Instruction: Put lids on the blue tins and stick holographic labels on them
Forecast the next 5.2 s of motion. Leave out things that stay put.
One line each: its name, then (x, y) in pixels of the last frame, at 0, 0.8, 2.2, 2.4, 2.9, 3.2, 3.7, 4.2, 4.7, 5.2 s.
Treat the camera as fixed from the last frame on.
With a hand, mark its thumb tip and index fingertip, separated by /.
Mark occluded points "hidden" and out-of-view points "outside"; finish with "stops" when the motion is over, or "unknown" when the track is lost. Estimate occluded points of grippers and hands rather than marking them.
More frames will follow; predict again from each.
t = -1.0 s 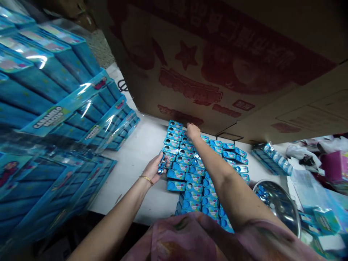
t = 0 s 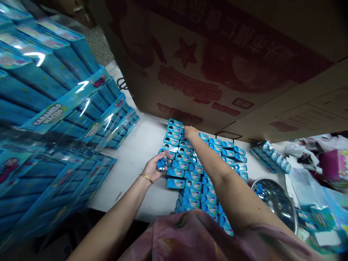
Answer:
handful of small blue lids: (162, 165) (162, 168) (159, 177) (158, 179) (160, 183) (153, 188) (153, 188) (145, 185) (139, 185) (145, 185)
left hand: (165, 155)/(169, 152) (166, 155)/(170, 156) (162, 167)/(166, 164) (160, 171)/(165, 167) (165, 175)/(167, 169) (160, 177)/(159, 176) (160, 178)/(157, 177) (150, 178)/(151, 173) (140, 180)/(146, 172) (146, 174)/(150, 171)

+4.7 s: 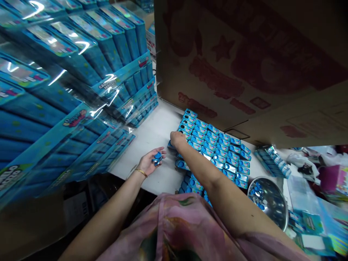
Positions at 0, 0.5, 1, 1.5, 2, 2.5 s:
handful of small blue lids: (157, 158) (162, 160) (158, 153) (161, 157) (161, 162) (168, 155)
left hand: (159, 154)/(163, 149) (164, 151)/(167, 149) (157, 148)/(160, 146) (159, 145)/(164, 150) (162, 147)/(167, 153) (167, 143)/(171, 143)
right hand: (173, 142)/(172, 136) (174, 142)/(172, 142) (177, 137)/(178, 130) (161, 150)/(160, 151) (161, 155)/(164, 157) (169, 146)/(170, 146)

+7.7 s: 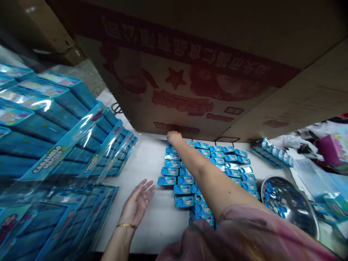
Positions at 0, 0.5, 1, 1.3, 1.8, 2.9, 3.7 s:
left hand: (143, 187)/(145, 182) (139, 198)/(142, 193) (143, 201)/(146, 197) (166, 184)/(171, 185) (185, 193)/(182, 188) (172, 193)/(169, 191) (147, 198)/(146, 195)
right hand: (167, 143)/(167, 138) (273, 202)/(274, 200) (262, 188)/(260, 184) (205, 178)/(203, 177) (199, 195)/(197, 192) (261, 210)/(263, 209) (177, 138)/(174, 136)

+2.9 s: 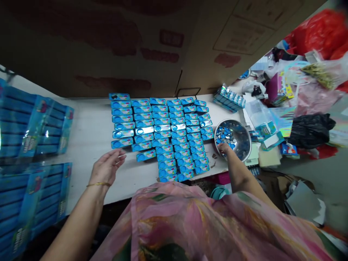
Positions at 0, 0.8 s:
left hand: (121, 151)/(120, 150) (91, 162)/(94, 160)
right hand: (217, 147)/(218, 146) (120, 95)/(117, 94)

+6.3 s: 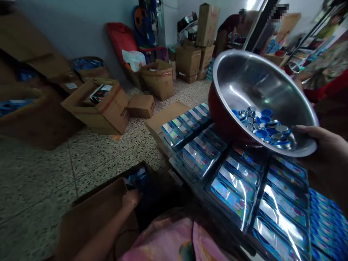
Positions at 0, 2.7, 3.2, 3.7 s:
steel bowl with red outside: (261, 103) hidden hidden (177, 89)
cardboard box of blue lids: (167, 122) (167, 115) (168, 120) (153, 112)
open cardboard box with blue packets: (111, 212) (131, 170) hidden hidden
left hand: (141, 193)/(140, 193) (148, 126)/(146, 122) (170, 126)/(170, 124) (141, 126)/(143, 127)

